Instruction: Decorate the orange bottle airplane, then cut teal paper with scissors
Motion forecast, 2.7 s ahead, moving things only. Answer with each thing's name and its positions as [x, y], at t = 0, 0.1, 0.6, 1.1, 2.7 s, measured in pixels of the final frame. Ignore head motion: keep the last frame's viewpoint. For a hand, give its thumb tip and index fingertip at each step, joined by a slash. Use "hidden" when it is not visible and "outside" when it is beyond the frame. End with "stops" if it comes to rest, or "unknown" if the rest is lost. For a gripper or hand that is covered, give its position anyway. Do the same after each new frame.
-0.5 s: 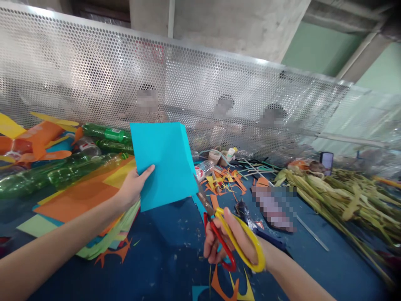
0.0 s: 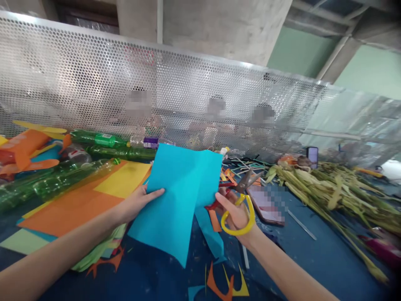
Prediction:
teal paper sheet: [174, 196] [173, 199] [180, 201] [173, 184] [180, 189]
scissors with yellow and red handles: [237, 197] [241, 193] [242, 194] [237, 191] [216, 212]
left hand: [165, 189]/[170, 186] [165, 190]/[169, 187] [167, 193]/[171, 187] [161, 182]/[163, 181] [167, 187]/[168, 182]
right hand: [216, 192]/[221, 196] [214, 195]/[225, 197] [215, 196]/[224, 196] [223, 186]/[222, 198] [210, 206]/[211, 230]

